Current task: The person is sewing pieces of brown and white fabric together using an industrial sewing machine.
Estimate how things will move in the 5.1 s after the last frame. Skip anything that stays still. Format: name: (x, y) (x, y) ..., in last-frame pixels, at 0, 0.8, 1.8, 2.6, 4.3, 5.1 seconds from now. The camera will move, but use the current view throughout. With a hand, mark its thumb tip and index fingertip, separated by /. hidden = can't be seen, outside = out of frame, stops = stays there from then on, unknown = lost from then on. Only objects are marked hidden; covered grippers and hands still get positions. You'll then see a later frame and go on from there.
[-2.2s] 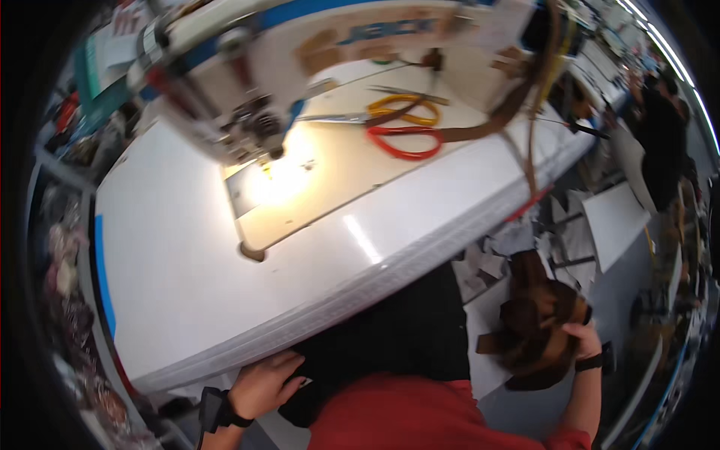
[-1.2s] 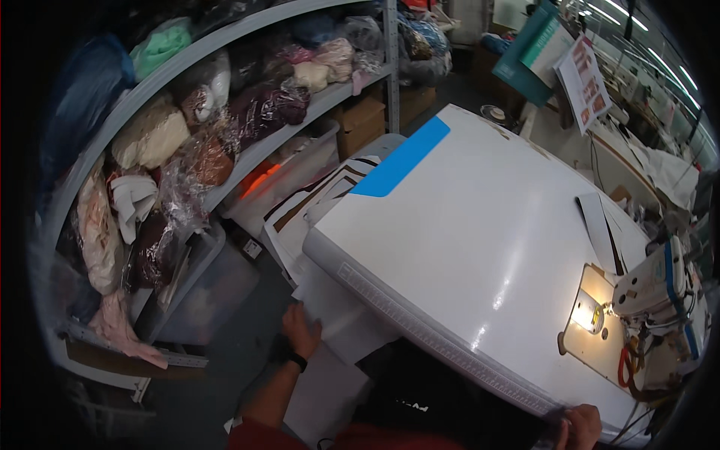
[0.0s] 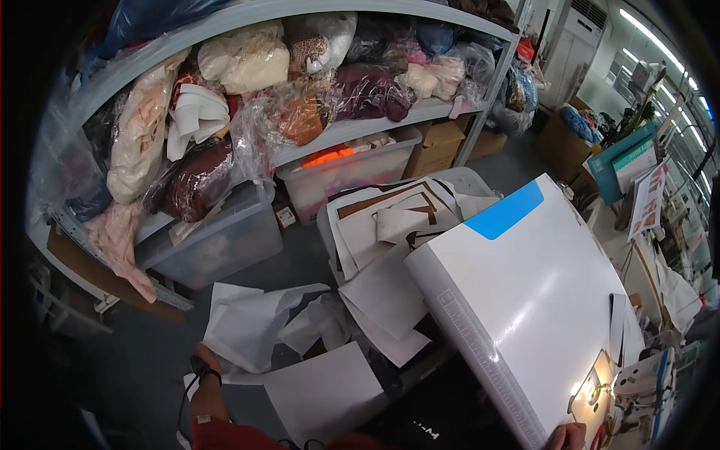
translucent white sheet: (250, 324) (294, 325) (294, 325) hidden hidden hidden
stack of large curved white and brown fabric panels: (385, 301) (402, 306) (385, 323) (370, 363) (599, 320) (586, 328)
left hand: (207, 349)/(213, 348) (391, 281)/(380, 267) (358, 323)/(355, 314) (309, 326)/(322, 307) (558, 216)/(555, 210) (535, 333)/(569, 306)
right hand: (564, 433)/(563, 432) (540, 400)/(541, 395) (540, 404)/(541, 400) (532, 402)/(535, 398) (562, 391)/(579, 379) (571, 396)/(585, 385)

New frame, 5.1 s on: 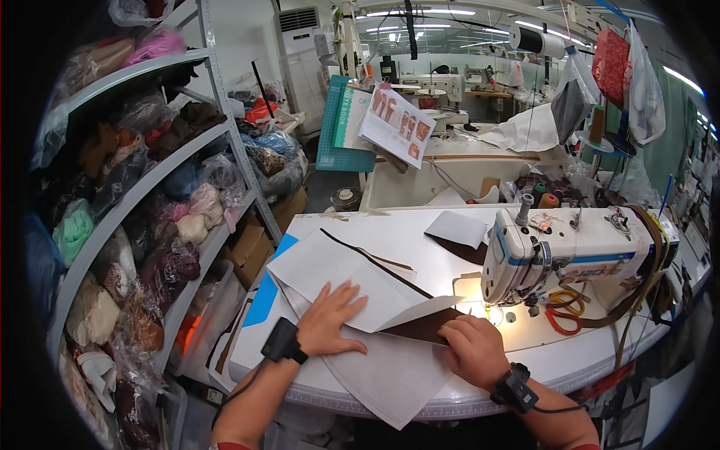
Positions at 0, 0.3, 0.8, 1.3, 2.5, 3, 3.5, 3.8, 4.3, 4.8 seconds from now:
stack of large curved white and brown fabric panels: (360, 315) (369, 320) (367, 327) (369, 334) (378, 313) (385, 323) (382, 321) (367, 318) (374, 314) (364, 297)
left hand: (363, 340)/(365, 298) (374, 344)/(399, 321) (276, 228)/(290, 234) (341, 232)/(324, 221) (386, 364)/(404, 324) (365, 335)/(383, 320) (361, 356)/(360, 343) (290, 304)/(275, 271) (420, 379)/(418, 353) (404, 316)/(405, 326)
right hand: (446, 349)/(442, 333) (440, 380)/(432, 363) (442, 400)/(448, 377) (433, 412)/(430, 397) (447, 382)/(441, 363) (458, 384)/(469, 376) (461, 380)/(470, 378) (456, 380)/(465, 378) (436, 365)/(438, 360) (382, 396)/(389, 367)

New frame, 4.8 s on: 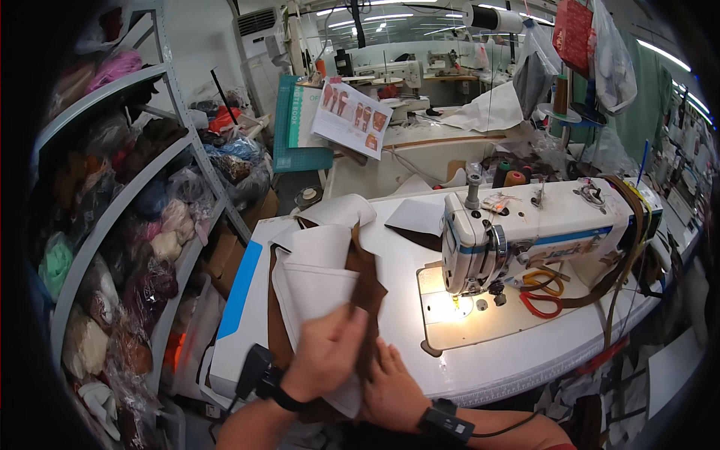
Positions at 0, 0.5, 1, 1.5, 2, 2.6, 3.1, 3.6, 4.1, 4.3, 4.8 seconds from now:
stack of large curved white and brown fabric panels: (326, 298) (341, 320) (326, 319) stops
bundle of small white and brown fabric pieces: hidden hidden hidden (241, 350) (241, 350) (248, 346) (251, 341) (261, 353) (308, 387) (307, 390) (300, 397)
left hand: (354, 318)/(359, 327) (386, 374)/(387, 332) (244, 405)/(250, 404) (249, 407)/(247, 406) (262, 379)/(254, 372) (240, 361)/(234, 366) (246, 354)/(240, 362) (262, 372)/(260, 373) (297, 397)/(289, 399) (294, 403)/(286, 406) (302, 413)/(284, 414)
right hand: (355, 398)/(358, 367) (445, 395)/(442, 380) (440, 380)/(429, 362) (458, 364)/(447, 345) (450, 369)/(439, 355) (456, 365)/(445, 351) stops

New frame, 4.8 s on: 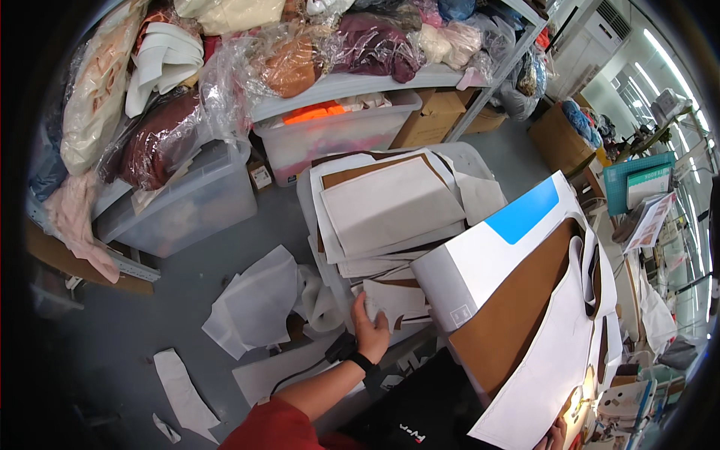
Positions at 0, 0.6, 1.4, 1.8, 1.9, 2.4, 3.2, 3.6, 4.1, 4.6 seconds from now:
stack of rectangular white and brown fabric panels: (389, 202) (389, 202) (389, 202) (389, 202) (389, 202) (389, 202) (389, 202) (393, 187) (407, 171) (394, 204)
left hand: (379, 316)/(362, 295) (367, 320)/(364, 303) (414, 332)/(418, 313) (422, 340)/(424, 323) (410, 328)/(406, 310) (366, 296)/(360, 278) (358, 247)/(362, 233) (355, 207)/(358, 203) (374, 172)/(377, 167) (360, 250)/(365, 244)

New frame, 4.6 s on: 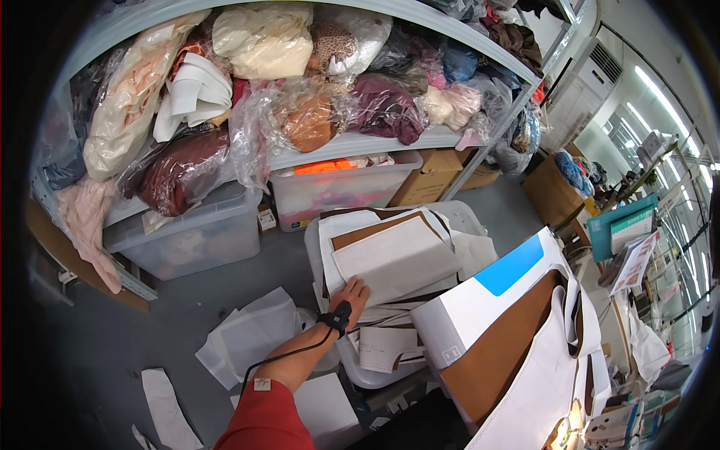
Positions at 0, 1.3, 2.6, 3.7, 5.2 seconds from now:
stack of rectangular white and brown fabric panels: (394, 256) (442, 282) stops
wide white fabric panel with brown backing: (331, 256) (331, 256) (410, 238) (391, 239) (391, 239)
left hand: (360, 297)/(365, 291) (429, 325)/(434, 321) (380, 252)/(388, 243) (345, 263)/(341, 266) (368, 261)/(332, 250)

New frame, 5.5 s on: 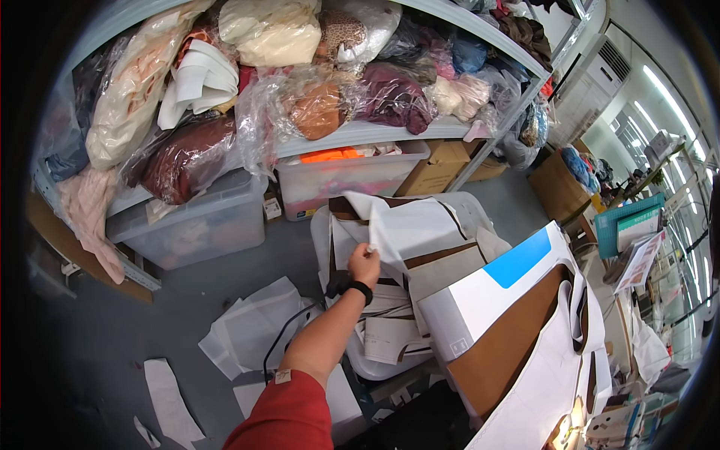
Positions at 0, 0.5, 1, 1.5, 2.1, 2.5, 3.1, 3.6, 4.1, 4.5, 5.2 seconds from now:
wide white fabric panel with brown backing: (403, 227) (409, 226) (393, 235) (379, 238) (379, 238) (379, 238) (379, 238) (379, 235) (379, 236) (386, 231) (411, 220)
left hand: (376, 251)/(372, 247) (370, 266)/(369, 253) (352, 236)/(336, 230) (401, 276)/(399, 259) (439, 279)/(439, 274) (444, 270)/(445, 264) (349, 263)/(340, 249) (336, 249)/(329, 248) (324, 249)/(321, 248) (339, 243)/(335, 242) (378, 257)/(372, 245)
right hand: outside/(543, 448) outside/(543, 448) outside outside/(550, 448) outside/(550, 448) outside/(551, 448) (554, 443)/(561, 430) (487, 318)/(488, 301) (474, 337)/(480, 310) (479, 344)/(484, 315) (490, 337)/(488, 312)

